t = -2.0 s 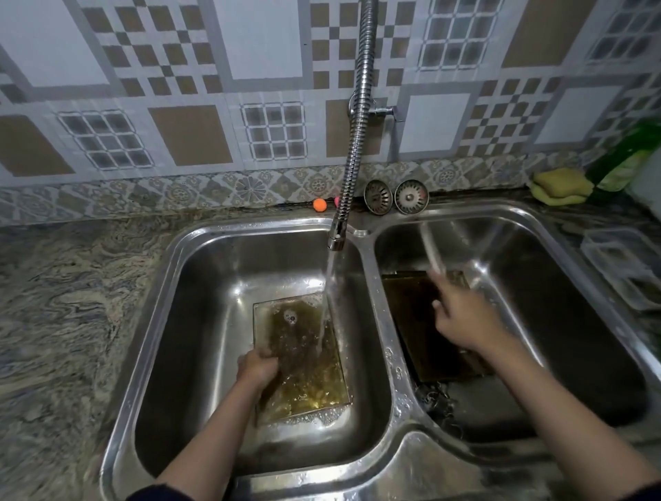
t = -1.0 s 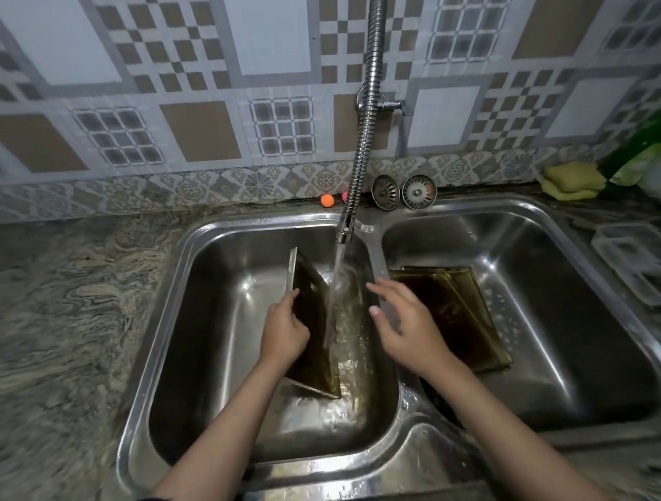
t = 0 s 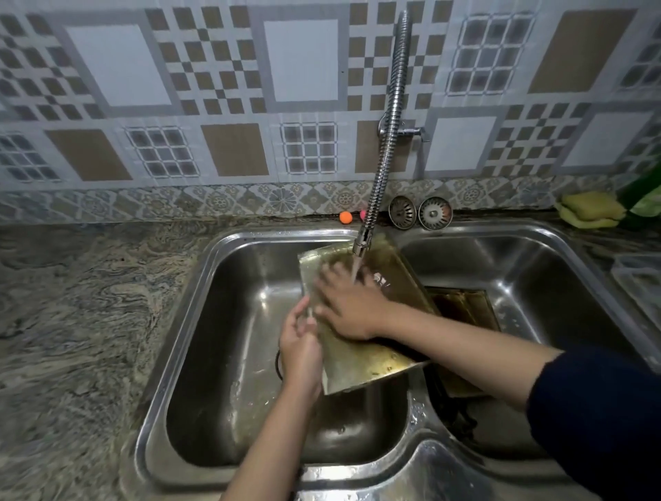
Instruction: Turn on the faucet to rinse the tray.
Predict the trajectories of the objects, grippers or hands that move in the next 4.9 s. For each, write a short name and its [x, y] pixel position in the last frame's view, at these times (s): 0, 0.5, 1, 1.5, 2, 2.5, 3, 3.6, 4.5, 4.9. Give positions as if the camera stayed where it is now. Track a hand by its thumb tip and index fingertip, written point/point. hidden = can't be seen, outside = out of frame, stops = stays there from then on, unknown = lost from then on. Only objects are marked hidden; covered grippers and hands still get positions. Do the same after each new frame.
stained metal baking tray: [362, 315] [334, 309] [313, 305] [304, 286] [347, 281] [339, 301] [368, 313] [364, 329] [310, 301] [364, 318]
left hand: [312, 320]/[310, 295] [287, 314]/[285, 290] [272, 320]/[270, 298] [258, 295]/[255, 267] [312, 278]/[321, 271] [297, 294]/[288, 272] [326, 320]/[320, 293] [317, 330]/[313, 303] [261, 312]/[258, 285] [306, 322]/[306, 300]
right hand: [316, 305]/[314, 275] [317, 324]/[303, 294] [358, 311]/[348, 292] [361, 311]/[348, 285] [363, 291]/[345, 270] [315, 344]/[298, 308] [334, 313]/[330, 274] [367, 276]/[380, 252] [371, 320]/[369, 281] [415, 294]/[402, 272]

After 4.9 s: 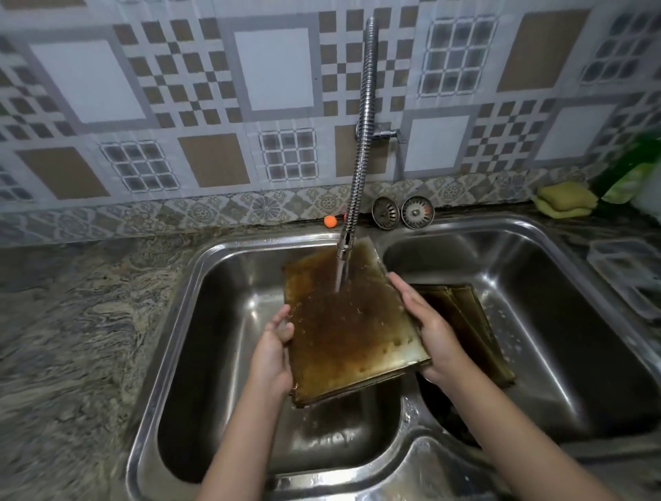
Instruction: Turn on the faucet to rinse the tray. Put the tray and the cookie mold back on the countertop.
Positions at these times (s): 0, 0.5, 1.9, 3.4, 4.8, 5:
stained metal baking tray: [351, 320] [535, 294] [488, 348] [488, 348] [463, 322] [463, 324]
flexible chrome faucet spout: [365, 132] [365, 132] [368, 116] [366, 114] [358, 174] [358, 174]
left hand: [294, 329]/[293, 306] [401, 328]/[398, 305] [409, 229]/[410, 220] [368, 218]/[371, 201] [447, 310]/[432, 299] [447, 312]/[428, 300]
right hand: [399, 293]/[386, 273] [581, 274]/[579, 245] [417, 217]/[414, 203] [440, 161]/[431, 141] [476, 313]/[472, 295] [481, 311]/[478, 291]

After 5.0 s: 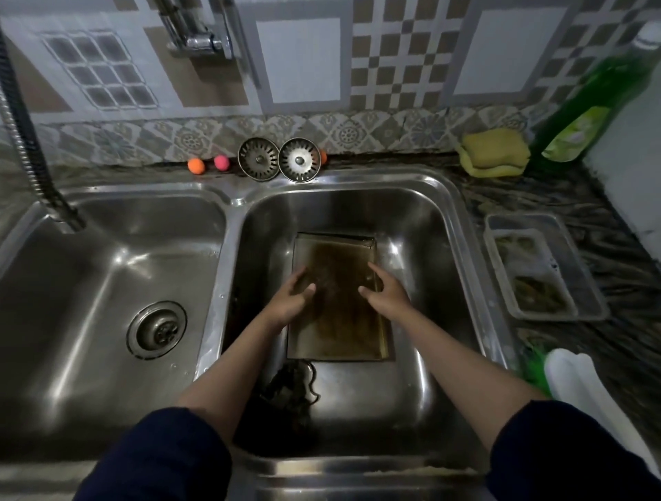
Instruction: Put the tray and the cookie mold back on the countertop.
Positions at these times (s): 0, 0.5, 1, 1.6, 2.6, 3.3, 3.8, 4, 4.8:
stained metal baking tray: [338, 297] [332, 303] [332, 303] [332, 303] [332, 303] [327, 307] [331, 302] [346, 284] [489, 8]
bunch of metal cookie molds: [291, 385] [291, 385] [298, 394] [301, 406] [327, 330] [322, 330] [326, 331] [339, 322] [437, 125]
left hand: [315, 284]/[306, 267] [293, 335]/[279, 321] [284, 416]/[277, 370] [287, 436]/[291, 388] [314, 348]/[295, 289] [336, 340]/[311, 301] [341, 337]/[325, 309] [354, 337]/[338, 302] [459, 162]/[439, 82]
right hand: [361, 285]/[369, 260] [318, 362]/[314, 357] [306, 419]/[300, 372] [310, 431]/[302, 383] [347, 334]/[361, 296] [342, 332]/[348, 306] [338, 337]/[351, 300] [354, 337]/[367, 290] [461, 180]/[521, 77]

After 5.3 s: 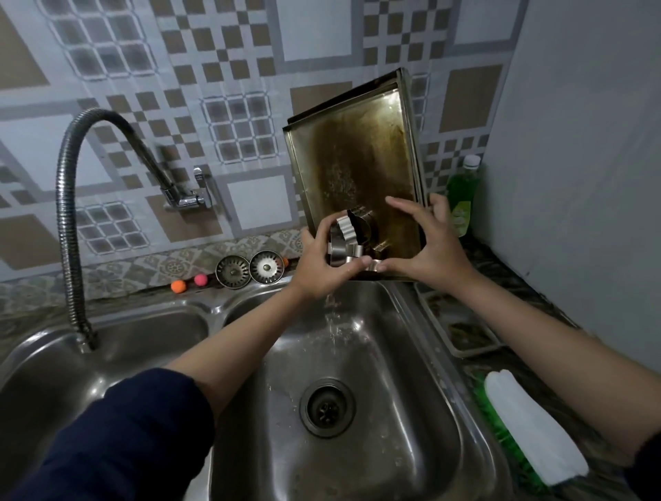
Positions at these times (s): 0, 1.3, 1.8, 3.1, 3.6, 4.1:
stained metal baking tray: [356, 178] [311, 193] [249, 355] outside outside outside
bunch of metal cookie molds: [353, 238] [329, 296] [232, 403] outside outside outside
left hand: [370, 257]/[346, 213] [364, 320]/[315, 251] [252, 411]/[219, 362] outside outside outside
right hand: [376, 266]/[389, 198] [369, 321]/[370, 232] [267, 442]/[273, 340] outside outside outside

